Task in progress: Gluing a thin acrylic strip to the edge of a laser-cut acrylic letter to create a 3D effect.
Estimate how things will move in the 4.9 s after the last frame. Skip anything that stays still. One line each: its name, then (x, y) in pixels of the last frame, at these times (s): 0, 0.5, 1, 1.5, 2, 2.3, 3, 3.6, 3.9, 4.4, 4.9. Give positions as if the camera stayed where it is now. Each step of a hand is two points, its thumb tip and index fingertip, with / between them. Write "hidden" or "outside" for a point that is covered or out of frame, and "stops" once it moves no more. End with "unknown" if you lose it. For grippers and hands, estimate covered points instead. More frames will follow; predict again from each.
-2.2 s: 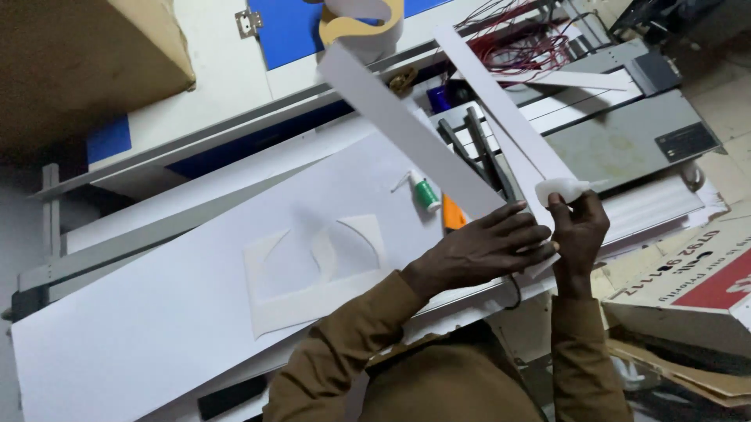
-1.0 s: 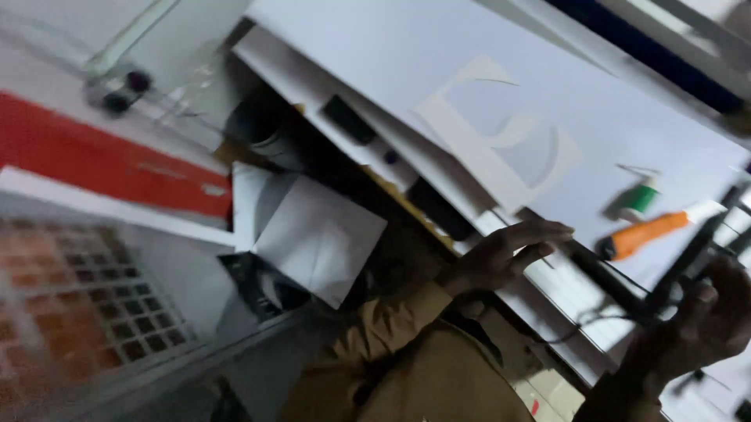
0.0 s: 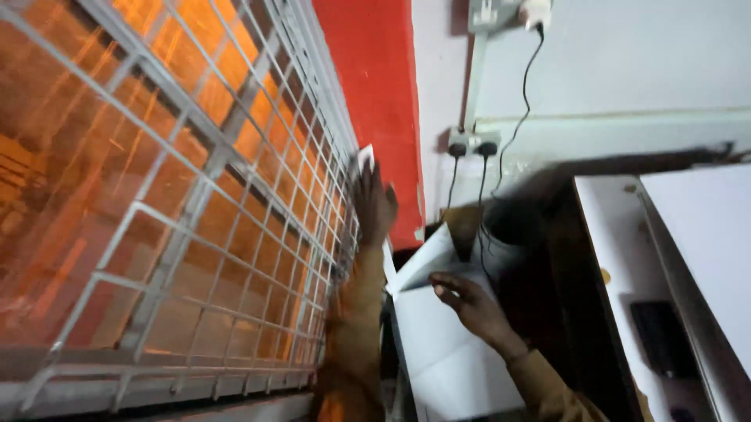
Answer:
long white flexible strip: (386, 256) (410, 250) (475, 286) outside outside outside outside outside outside outside outside
left hand: (389, 185)/(379, 162) (426, 213)/(430, 199) (636, 354)/(645, 333) outside outside outside outside outside outside outside outside
right hand: (437, 291)/(430, 280) (462, 272)/(462, 252) (568, 379)/(588, 357) outside unknown

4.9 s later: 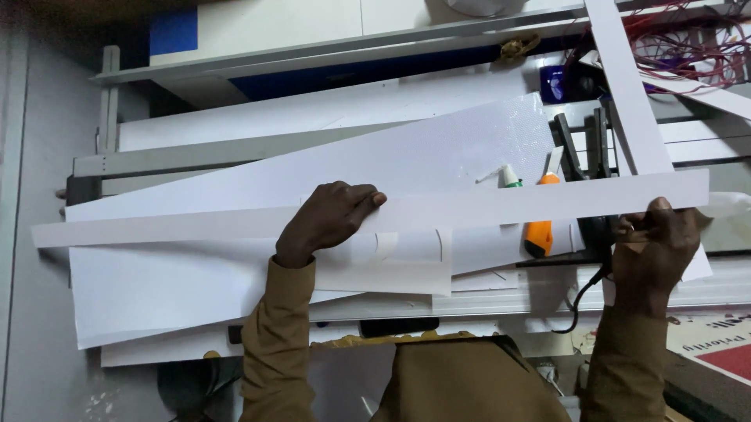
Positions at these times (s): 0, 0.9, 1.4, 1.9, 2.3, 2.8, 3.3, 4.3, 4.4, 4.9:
long white flexible strip: (387, 213) (391, 205) (377, 199) (358, 255) (388, 218) (332, 144) (312, 137) (279, 138) (285, 139) (263, 129)
acrylic letter E, white and gold: (383, 265) (383, 265) (383, 265) (383, 265) (383, 266) (395, 259) (424, 250) (434, 250) (438, 249) (426, 246)
left hand: (377, 199)/(370, 210) (462, 221)/(475, 195) (414, 212)/(440, 208) (405, 257)/(411, 237) (457, 286)/(446, 273) (482, 278)/(464, 256) (497, 263)/(496, 242) (452, 282)/(443, 255) (454, 285)/(444, 256) (454, 270)/(435, 246)
right hand: (652, 205)/(663, 217) (663, 215)/(667, 206) (695, 229)/(688, 199) (648, 224)/(669, 184) (635, 202)/(680, 194) (595, 193)/(594, 188) (556, 224)/(549, 213) (529, 239)/(530, 228) (529, 238)/(529, 227) (509, 239)/(508, 226)

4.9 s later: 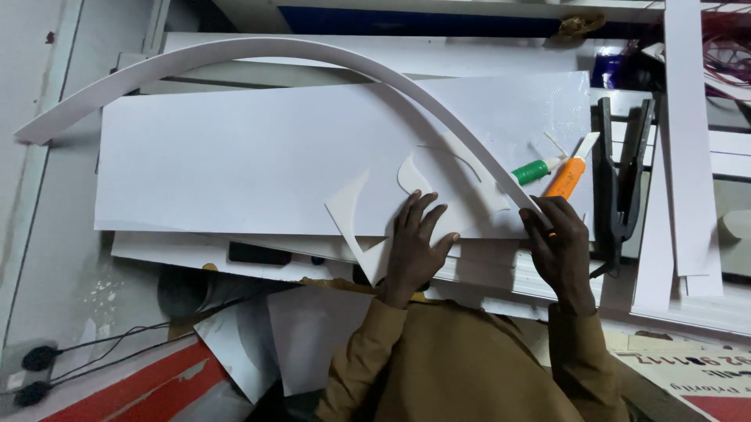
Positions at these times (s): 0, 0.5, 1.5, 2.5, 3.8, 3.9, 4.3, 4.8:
long white flexible strip: (303, 48) (294, 51) (292, 50) (341, 59) (320, 45) (285, 34) (262, 34) outside
acrylic letter E, white and gold: (437, 202) (430, 213) (419, 224) (420, 219) (412, 194) (412, 194) (412, 194) (435, 212)
left hand: (458, 234)/(445, 207) (425, 232)/(419, 210) (345, 232)/(350, 219) (336, 241)/(337, 236) (463, 236)/(502, 211) (471, 222)/(511, 197) (484, 188)/(495, 187) (448, 151)/(449, 147)
right hand: (521, 212)/(523, 200) (517, 214)/(520, 199) (524, 217)/(522, 198) (522, 196)/(518, 181) (502, 203)/(497, 183) (497, 204)/(492, 194) (512, 222)/(515, 200) (412, 257)/(399, 209)

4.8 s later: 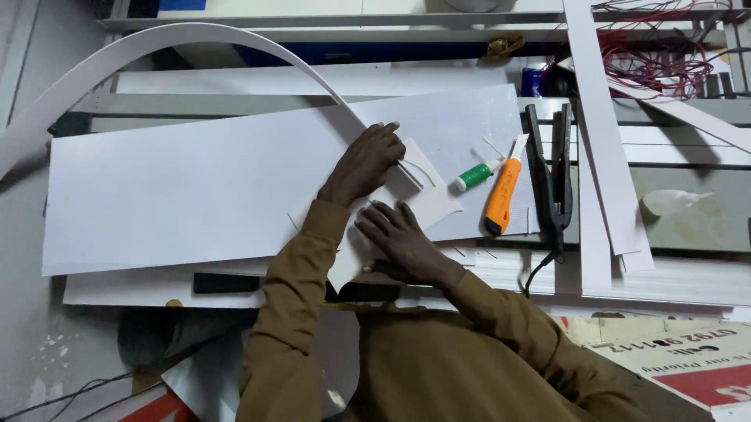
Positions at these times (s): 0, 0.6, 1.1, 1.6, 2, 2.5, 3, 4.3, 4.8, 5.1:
long white flexible strip: (205, 32) (177, 35) (137, 32) (145, 31) (151, 28) (151, 29) (128, 21) (159, 38) (216, 58) (242, 78)
acrylic letter E, white and gold: (387, 217) (386, 221) (455, 198) (453, 179) (463, 180) (462, 198) (398, 226) (397, 230) (399, 214) (402, 218)
left hand: (398, 163)/(399, 159) (364, 156)/(360, 155) (364, 156)/(362, 155) (366, 165)/(362, 161) (368, 161)/(363, 157) (371, 161)/(367, 158) (350, 151)/(344, 148) (384, 164)/(393, 160) (384, 168)/(393, 161) (385, 172)/(391, 162)
right hand: (373, 264)/(355, 219) (389, 268)/(369, 244) (478, 177)/(460, 181) (492, 137)/(467, 153) (531, 143)/(496, 131) (516, 152)/(494, 146) (427, 247)/(412, 240) (410, 166)/(404, 157) (408, 174)/(412, 152) (415, 173)/(419, 156)

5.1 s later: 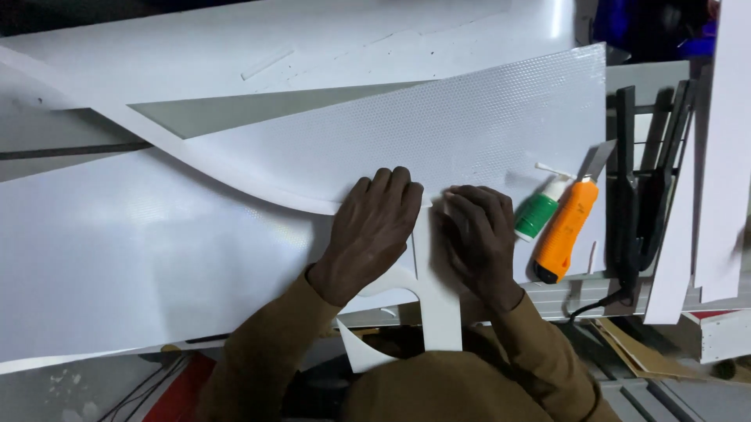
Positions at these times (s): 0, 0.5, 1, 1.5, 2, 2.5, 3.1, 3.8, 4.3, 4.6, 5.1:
long white flexible strip: (129, 120) (164, 121) (171, 128) (174, 114) (185, 136) (173, 168) outside outside (44, 101) (45, 95) (52, 96)
translucent glue bottle: outside outside outside outside outside outside outside (494, 261) (482, 242) (480, 243) (473, 246)
left hand: (396, 214)/(404, 204) (412, 199)/(414, 203) (410, 195)/(412, 209) (414, 199)/(417, 206) (390, 205)/(419, 198) (419, 200)/(405, 194) (422, 206)/(415, 187) (411, 189)/(412, 175) (403, 200)/(409, 190) stops
right hand: (441, 216)/(447, 196) (453, 221)/(455, 208) (455, 228)/(454, 218) (458, 218)/(451, 213) (615, 258)/(617, 251) (727, 295)/outside outside (475, 276)/(497, 263) (464, 256)/(479, 245) (463, 254)/(480, 243) (456, 253)/(471, 243)

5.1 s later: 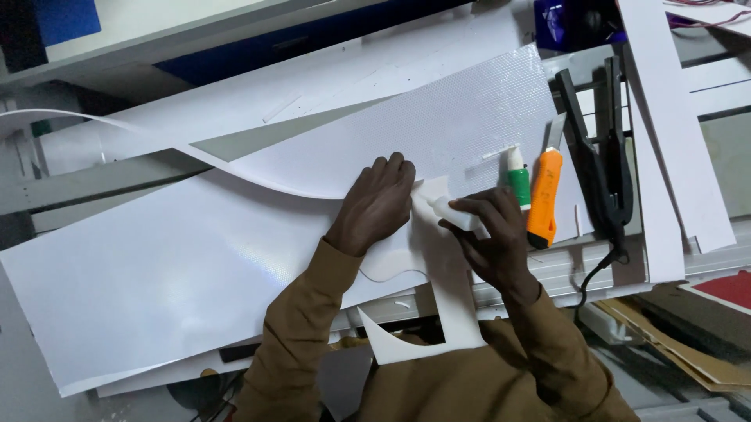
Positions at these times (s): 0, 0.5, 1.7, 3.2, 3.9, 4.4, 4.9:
long white flexible strip: (135, 129) (131, 130) (126, 138) (111, 137) (146, 134) (179, 141) (192, 161)
translucent glue bottle: (461, 217) (515, 207) (441, 160) stops
small green spray bottle: (519, 183) (519, 183) (500, 179) (513, 169) (505, 162) stops
left hand: (399, 193)/(403, 184) (399, 195)/(401, 188) (400, 194)/(402, 186) (398, 194)/(406, 184) (420, 193)/(424, 185) (384, 199)/(381, 204) (375, 182)/(380, 196)
right hand: (444, 219)/(453, 205) (502, 210)/(523, 200) (499, 202)/(517, 138) (509, 172)/(533, 150) (452, 199)/(447, 195) (443, 197)/(444, 202) (453, 216)/(451, 209)

